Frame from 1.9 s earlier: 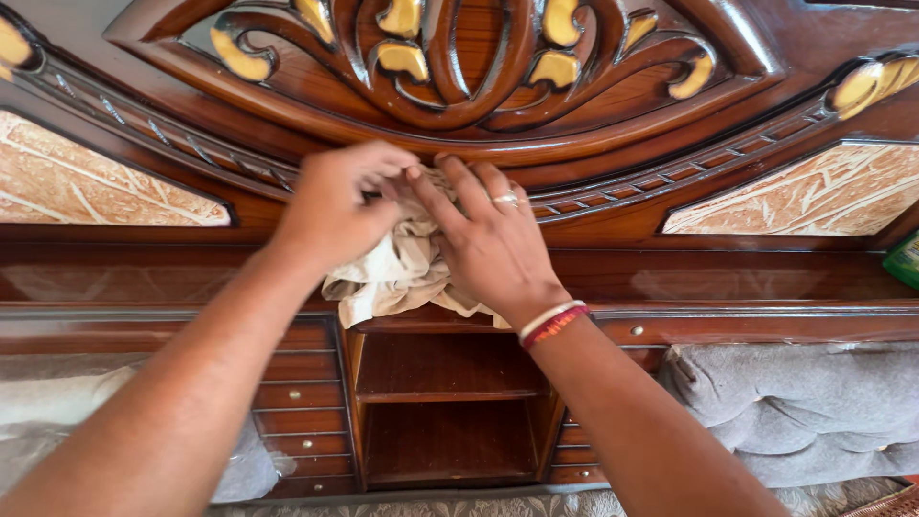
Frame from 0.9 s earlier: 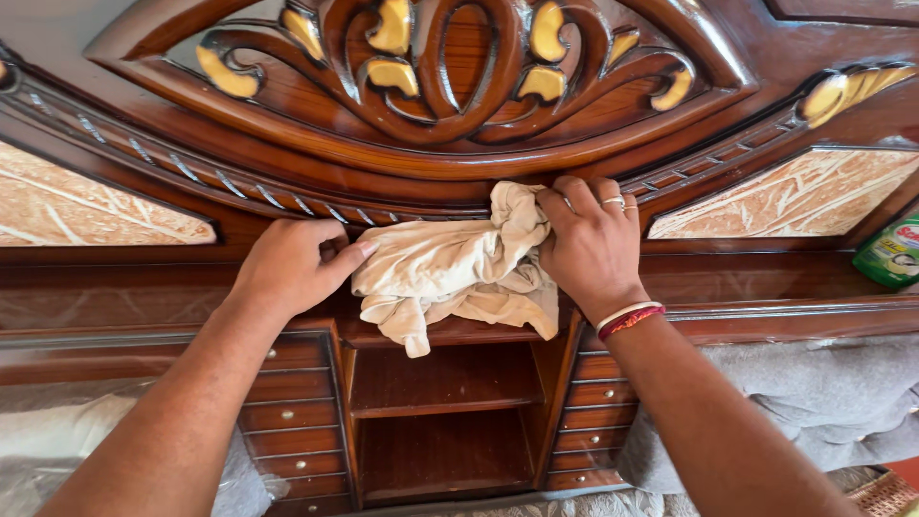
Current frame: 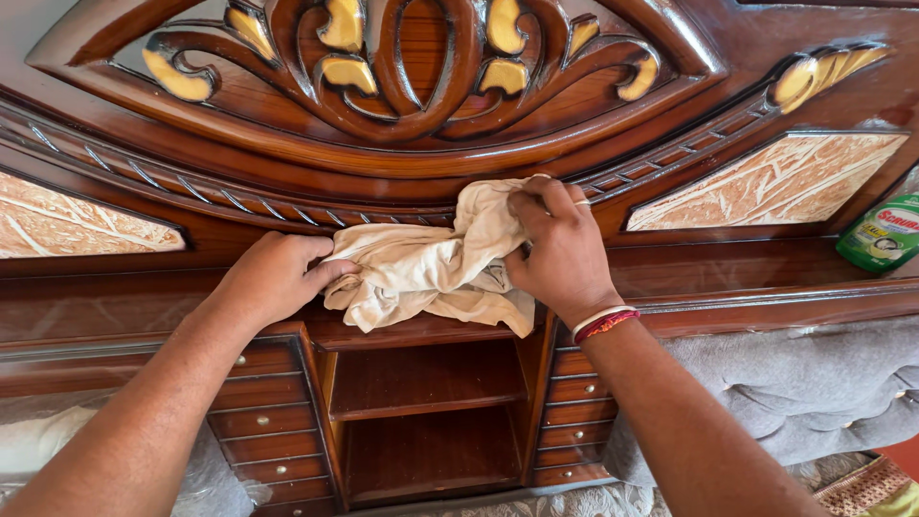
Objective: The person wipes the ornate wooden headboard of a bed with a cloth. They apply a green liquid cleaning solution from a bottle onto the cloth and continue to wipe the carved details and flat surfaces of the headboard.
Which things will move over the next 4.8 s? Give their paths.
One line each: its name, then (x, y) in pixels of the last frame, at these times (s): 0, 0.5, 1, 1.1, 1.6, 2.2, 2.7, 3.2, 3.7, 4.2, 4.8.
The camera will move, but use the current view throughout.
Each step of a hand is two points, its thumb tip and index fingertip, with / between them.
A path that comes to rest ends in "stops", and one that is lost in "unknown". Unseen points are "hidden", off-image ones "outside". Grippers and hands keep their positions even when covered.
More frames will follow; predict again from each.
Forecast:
beige cleaning cloth: (434, 263) (434, 266) (447, 260) (446, 257) (427, 266) (443, 262) (434, 267) (401, 265) (433, 265) (584, 241) (547, 266)
left hand: (354, 266)/(334, 268) (355, 271)/(330, 273) (359, 285)/(334, 279) (359, 283)/(332, 279) (354, 276)/(336, 273) (362, 292)/(339, 275) (358, 276)/(331, 278) (349, 274)/(325, 274) (347, 277)/(309, 285) (351, 278)/(312, 283) (350, 281)/(319, 281)
right hand: (517, 244)/(512, 200) (489, 256)/(485, 209) (552, 214)/(543, 185) (557, 216)/(552, 182) (507, 242)/(495, 205) (557, 208)/(562, 176) (532, 237)/(533, 192) (408, 275)/(459, 206) (465, 265)/(439, 223) (612, 230)/(606, 207) (546, 266)/(549, 261)

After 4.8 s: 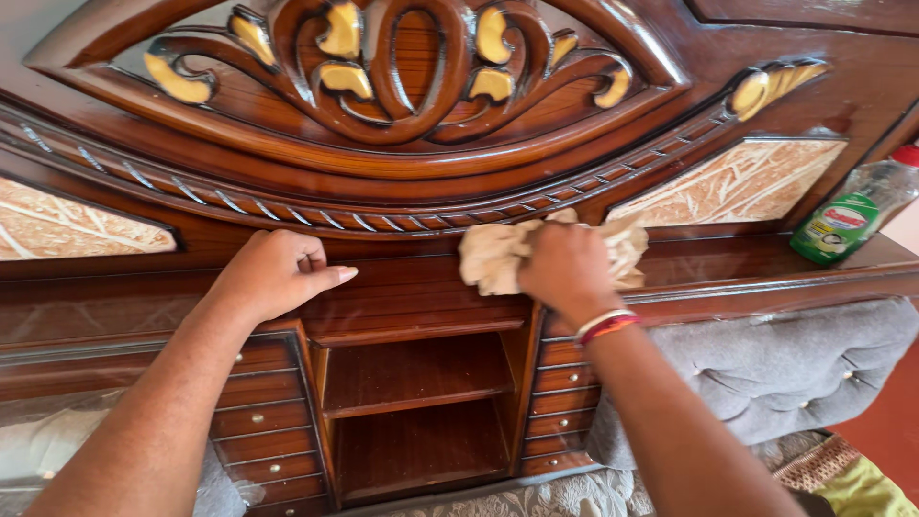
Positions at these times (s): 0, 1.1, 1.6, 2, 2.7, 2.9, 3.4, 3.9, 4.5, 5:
beige cleaning cloth: (538, 254) (626, 247) (590, 253) (521, 257) stops
green dish soap bottle with red cap: (854, 211) (854, 211) (854, 211) (854, 211) (867, 210) (819, 197) (565, 191) (378, 237) (391, 239) (429, 237)
left hand: (350, 277)/(318, 279) (350, 276)/(312, 279) (356, 274)/(317, 278) (352, 269)/(315, 273) (346, 274)/(306, 279) (345, 275)/(306, 277) (341, 269)/(302, 272) (339, 273)/(302, 274) (384, 169)/(384, 127) (455, 155)/(460, 148)
right hand: (535, 257)/(537, 253) (660, 261)/(656, 243) (618, 262)/(622, 255) (670, 259)/(648, 234) (827, 223)/(883, 208) (789, 209)/(831, 196) (543, 211)/(570, 167) (406, 252)/(436, 236) (400, 258)/(427, 221) (408, 259)/(431, 233)

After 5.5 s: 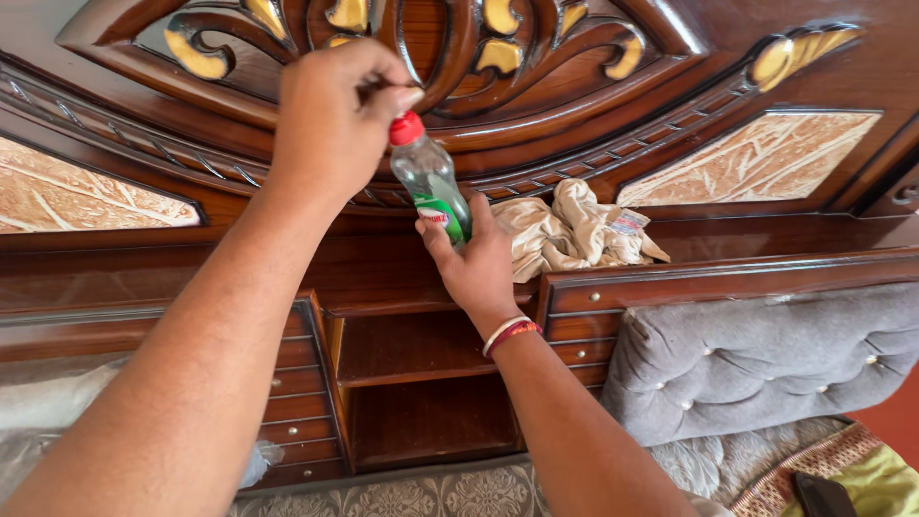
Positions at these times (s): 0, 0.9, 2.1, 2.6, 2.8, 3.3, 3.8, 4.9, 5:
beige cleaning cloth: (572, 231) (572, 231) (554, 236) (551, 237) (546, 239) stops
green dish soap bottle with red cap: (429, 182) (653, 167) (649, 150) (645, 153) (629, 159) (649, 160) (654, 157) (644, 157) (614, 164)
left hand: (418, 93)/(406, 88) (525, 166)/(520, 186) (518, 258)/(526, 242) (517, 259)/(522, 247) stops
right hand: (422, 222)/(456, 214) (614, 167)/(613, 164) (597, 175)/(605, 164) (600, 181)/(610, 164) (595, 185)/(611, 164) (609, 183)/(622, 166) (621, 178)/(631, 161) (608, 182)/(616, 163) (589, 189)/(600, 168)

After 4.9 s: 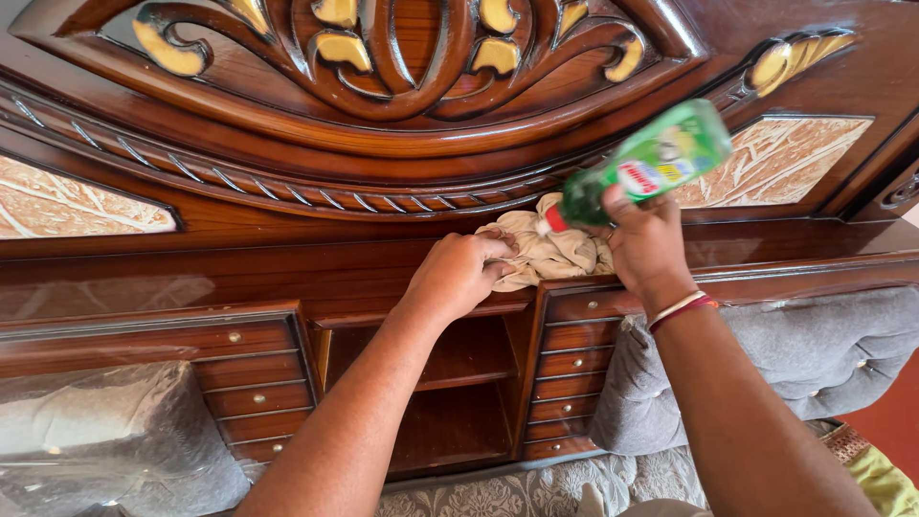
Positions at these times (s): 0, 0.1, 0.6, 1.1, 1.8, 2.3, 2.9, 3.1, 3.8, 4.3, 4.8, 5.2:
green dish soap bottle with red cap: (642, 167) (611, 173) (620, 170) (635, 164) (635, 167) (639, 166) (614, 169) (615, 169) (616, 170) (620, 173) (653, 167) (651, 169)
left hand: (511, 269)/(513, 255) (511, 269)/(512, 255) (511, 268)/(512, 255) (510, 270)/(512, 256) (524, 282)/(516, 278) (508, 290)/(515, 278) (507, 296)/(519, 270) (507, 295)/(520, 269) (514, 296)/(523, 271) (510, 292)/(520, 273) (510, 288)/(516, 267) (507, 290)/(510, 275)
right hand: (604, 190)/(611, 172) (584, 197)/(595, 176) (594, 192)/(599, 175) (617, 175)/(612, 168) (630, 166)/(611, 170) (633, 166)/(619, 169) (607, 172)/(595, 177) (606, 171)/(594, 177) (603, 175)/(596, 177) (604, 177)/(600, 180) (641, 171)/(632, 171) (639, 175)/(636, 168)

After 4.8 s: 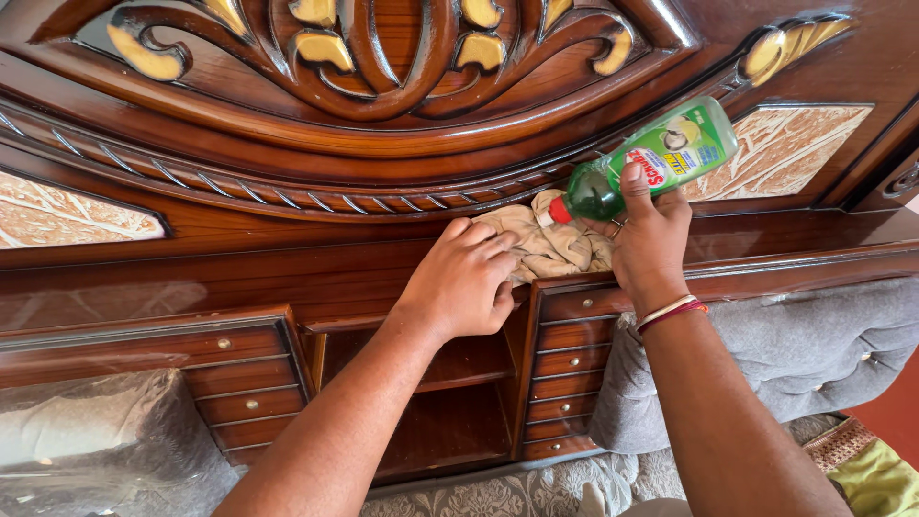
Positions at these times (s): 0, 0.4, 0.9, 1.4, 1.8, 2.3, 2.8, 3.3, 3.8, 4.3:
green dish soap bottle with red cap: (648, 161) (645, 162) (652, 161) (655, 162) (659, 163) (657, 160) (649, 157) (669, 166) (731, 47) outside
left hand: (503, 288)/(509, 266) (500, 290)/(504, 274) (498, 290)/(502, 270) (499, 290)/(507, 268) (498, 290)/(508, 266) (498, 290)/(509, 267) (499, 291)/(509, 268) (500, 289)/(496, 277) (499, 293)/(491, 285) (498, 294)/(484, 288)
right hand: (635, 165)/(627, 165) (633, 169)/(631, 162) (637, 169)/(634, 162) (646, 169)/(643, 162) (649, 169)/(646, 161) (647, 169)/(645, 160) (641, 168)/(632, 159) (662, 168)/(656, 156) (686, 53)/(696, 38) (626, 32)/(651, 4)

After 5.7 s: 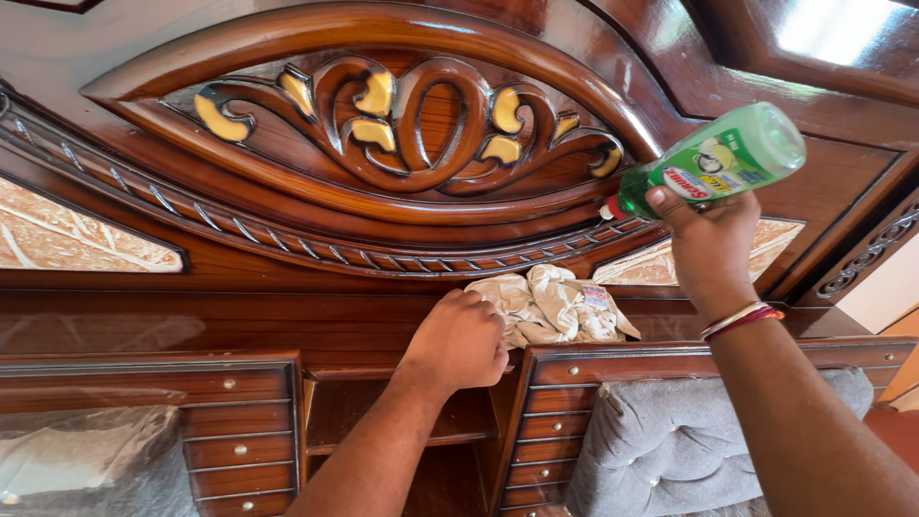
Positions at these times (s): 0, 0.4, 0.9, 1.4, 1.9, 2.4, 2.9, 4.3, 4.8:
green dish soap bottle with red cap: (707, 165) (784, 142) (836, 13) outside outside outside outside outside (791, 69)
left hand: (496, 346)/(482, 344) (496, 348)/(482, 342) (497, 351)/(483, 347) (498, 357)/(485, 349) (492, 360)/(477, 357) (490, 363)/(471, 366) (487, 367)/(470, 367) (497, 362)/(480, 358) (496, 359)/(477, 363)
right hand: (656, 187)/(681, 166) (727, 164)/(764, 140) (761, 43)/(831, 8) outside outside outside outside outside (743, 78)/(748, 64)

